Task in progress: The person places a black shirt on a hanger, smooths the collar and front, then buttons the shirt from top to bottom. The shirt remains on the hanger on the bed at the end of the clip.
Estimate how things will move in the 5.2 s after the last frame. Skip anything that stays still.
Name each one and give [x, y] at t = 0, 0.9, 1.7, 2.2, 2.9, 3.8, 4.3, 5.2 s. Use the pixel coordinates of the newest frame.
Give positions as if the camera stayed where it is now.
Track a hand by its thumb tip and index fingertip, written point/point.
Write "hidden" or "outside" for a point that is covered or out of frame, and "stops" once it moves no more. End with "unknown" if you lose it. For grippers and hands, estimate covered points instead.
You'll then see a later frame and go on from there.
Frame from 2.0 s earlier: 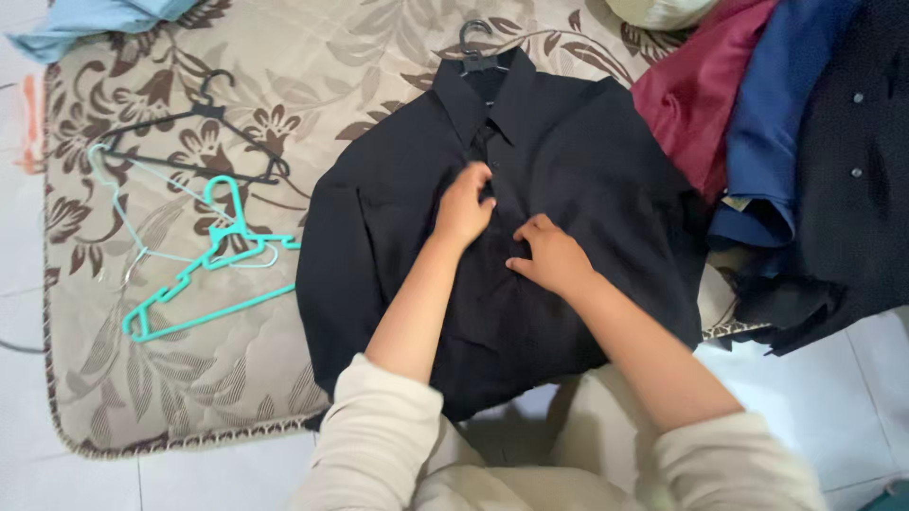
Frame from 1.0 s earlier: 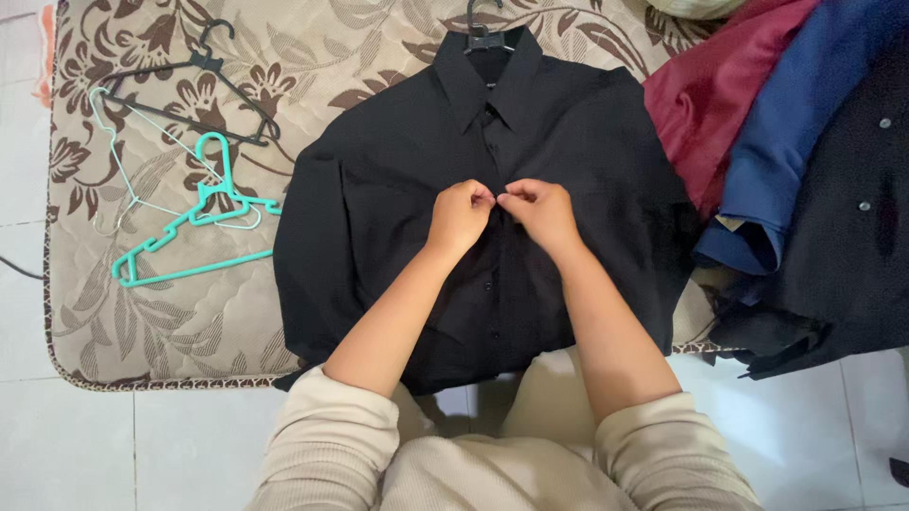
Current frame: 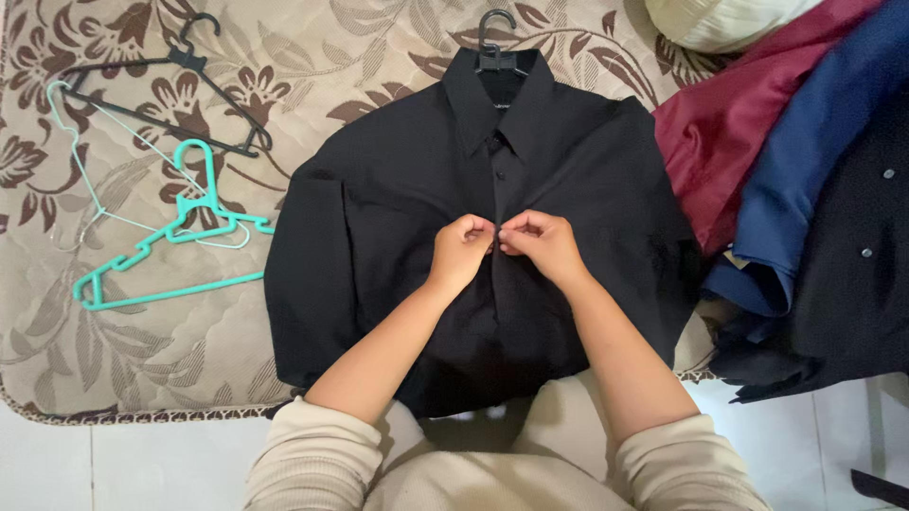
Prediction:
left hand: [490, 229]/[494, 230] [493, 226]/[492, 221] [505, 218]/[497, 218] [510, 213]/[506, 206] [477, 274]/[477, 261] [484, 270]/[480, 265] [490, 267]/[492, 266] [491, 268]/[492, 265]
right hand: [506, 233]/[504, 231] [507, 226]/[504, 226] [501, 240]/[512, 227] [519, 375]/[530, 360] [510, 270]/[512, 260] [514, 267]/[523, 263] [499, 275]/[505, 263] [497, 274]/[501, 269]

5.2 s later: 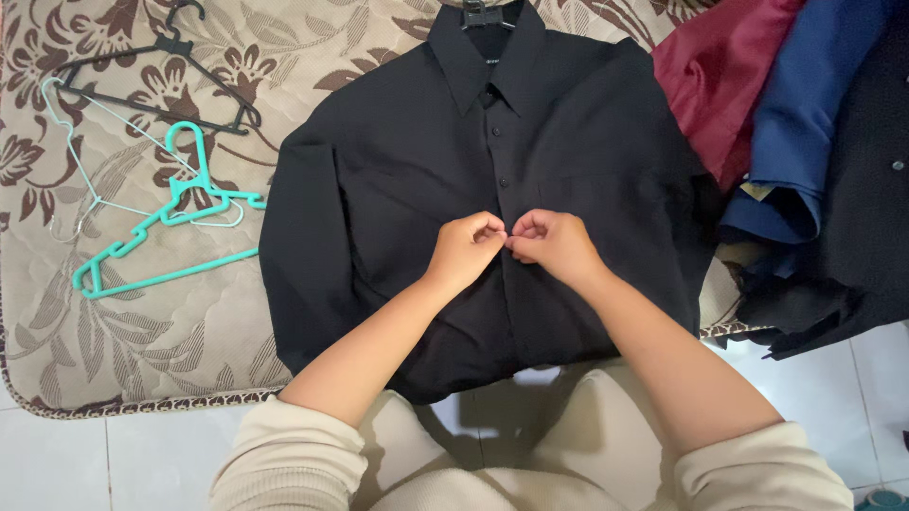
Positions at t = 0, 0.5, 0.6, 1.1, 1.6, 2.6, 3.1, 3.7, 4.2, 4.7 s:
black button-up shirt on a black hanger: [494, 206] [492, 205] [490, 203] [493, 201] [490, 209] [507, 232] [496, 213] stops
left hand: [503, 235]/[503, 233] [503, 232]/[493, 236] [504, 233]/[493, 235] [505, 238]/[494, 219] [504, 240]/[496, 226] [498, 301]/[494, 298] [499, 284]/[500, 276] [510, 280]/[509, 275] [508, 280]/[506, 271] [508, 274]/[495, 266]
right hand: [510, 241]/[514, 236] [511, 239]/[511, 237] [513, 237]/[511, 237] [511, 309]/[524, 296] [492, 318]/[520, 318] [530, 293]/[539, 289] [517, 282]/[521, 270] [524, 284]/[521, 279] [519, 286]/[523, 281] [513, 285]/[519, 277]

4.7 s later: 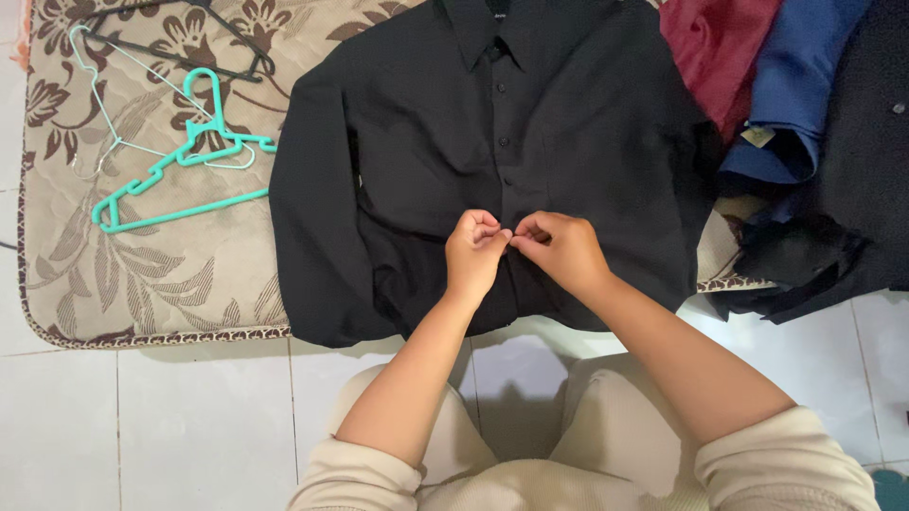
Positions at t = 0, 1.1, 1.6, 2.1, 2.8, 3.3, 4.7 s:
left hand: [509, 231]/[497, 222] [511, 210]/[496, 194] [497, 201]/[489, 174] [494, 249]/[489, 241] [503, 246]/[499, 242] [505, 238]/[499, 236] [508, 237]/[502, 224]
right hand: [514, 240]/[521, 232] [529, 283]/[547, 276] [498, 265]/[522, 243] [517, 245]/[515, 234] [514, 252]/[516, 242] [518, 243]/[515, 241] [522, 233]/[518, 235]

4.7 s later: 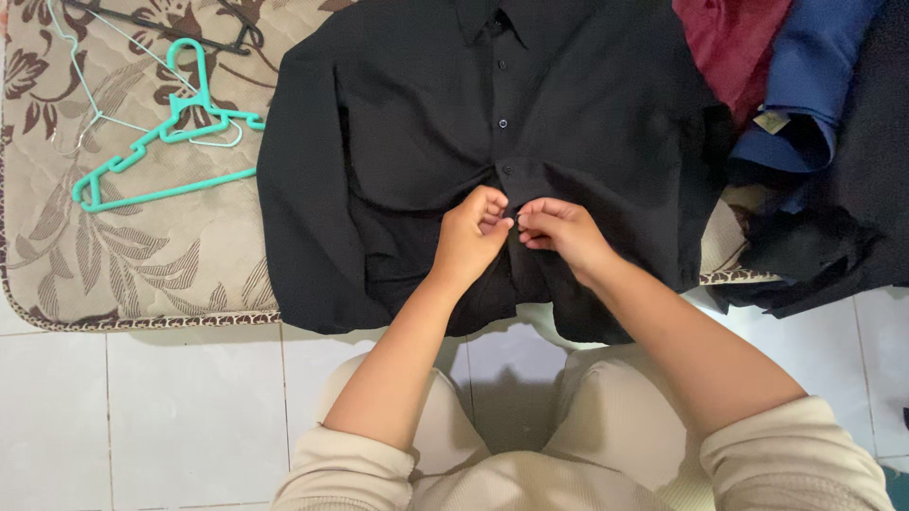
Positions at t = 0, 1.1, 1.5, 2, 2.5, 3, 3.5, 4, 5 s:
left hand: [510, 220]/[504, 207] [500, 249]/[494, 244] [497, 260]/[493, 256] [496, 250]/[495, 247] [498, 244]/[497, 243] [500, 242]/[497, 238] [498, 239]/[495, 223] [508, 239]/[491, 208] [502, 242]/[485, 196]
right hand: [524, 217]/[520, 219] [535, 251]/[540, 248] [552, 229]/[540, 230] [525, 246]/[527, 226] [513, 244]/[521, 233] [515, 246]/[526, 235] [514, 245]/[531, 229] [501, 249]/[519, 228] [520, 238]/[531, 228]

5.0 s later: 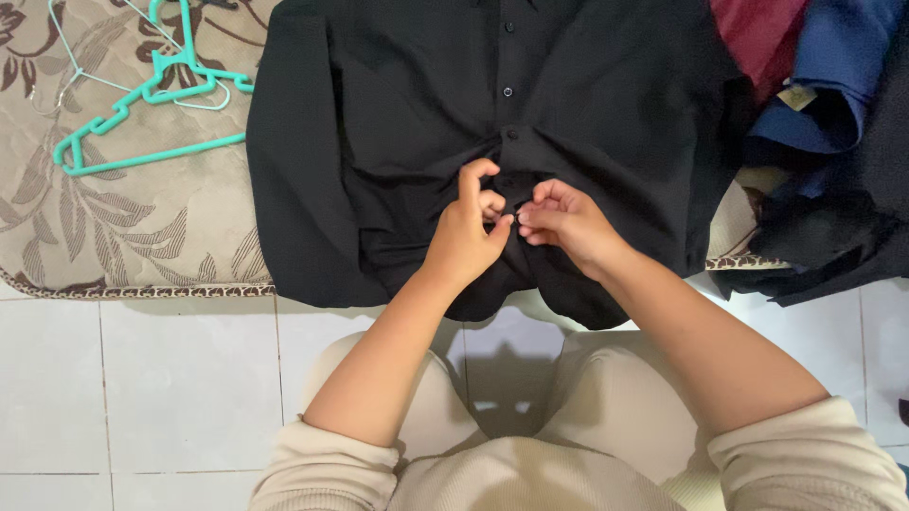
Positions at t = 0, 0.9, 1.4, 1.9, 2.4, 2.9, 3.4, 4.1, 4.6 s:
black button-up shirt on a black hanger: [500, 118] [495, 118] [492, 118] [491, 115] [491, 111] [497, 118] [504, 96] [495, 108] [577, 298]
left hand: [508, 218]/[491, 170] [511, 273]/[508, 266] [531, 235]/[530, 242] [529, 257]/[522, 223] [510, 209]/[498, 211] [500, 206]/[493, 199] [518, 275]/[501, 262] [527, 281]/[494, 207] [554, 322]/[527, 270]
right hand: [526, 214]/[538, 204] [569, 217]/[562, 220] [549, 237]/[548, 243] [561, 247]/[572, 227] [590, 201]/[586, 196] [563, 288]/[562, 286] [567, 181]/[564, 182] outside [767, 348]/[786, 323]

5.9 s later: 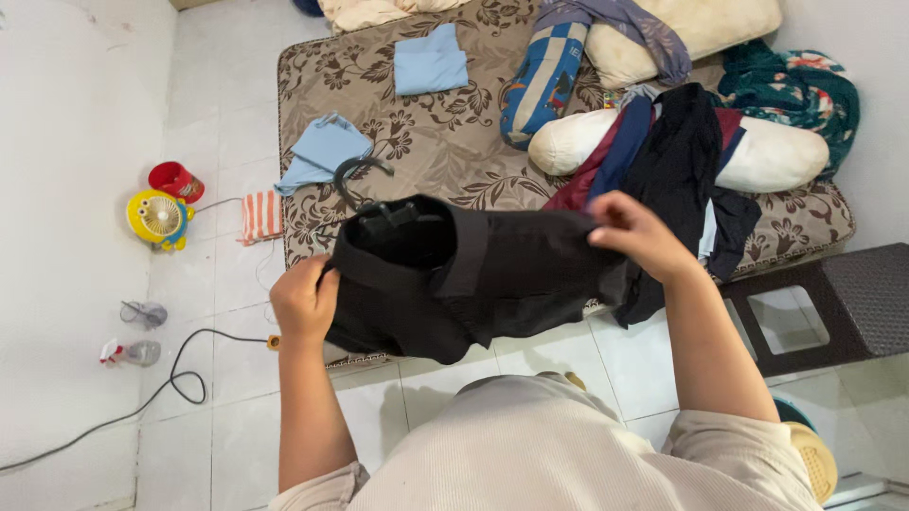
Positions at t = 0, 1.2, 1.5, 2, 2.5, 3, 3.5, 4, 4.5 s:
black button-up shirt on a black hanger: [462, 281] [388, 185] [375, 190] [367, 213] [360, 225] [418, 253] [466, 244] [529, 211] [518, 207]
left hand: [334, 269]/[330, 260] [215, 186]/[217, 178] [205, 193]/[207, 179] [202, 210]/[201, 198] [208, 243]/[202, 236] [309, 247]/[293, 242] [382, 253]/[357, 238] [402, 277]/[390, 270] [330, 351]/[320, 341]
right hand: [592, 246]/[593, 220] [552, 225]/[570, 195] [532, 223]/[540, 193] [513, 241]/[507, 230] [586, 265]/[584, 267] [598, 203]/[607, 177] [491, 172]/[501, 161] [569, 99]/[584, 85] [565, 108]/[576, 101]

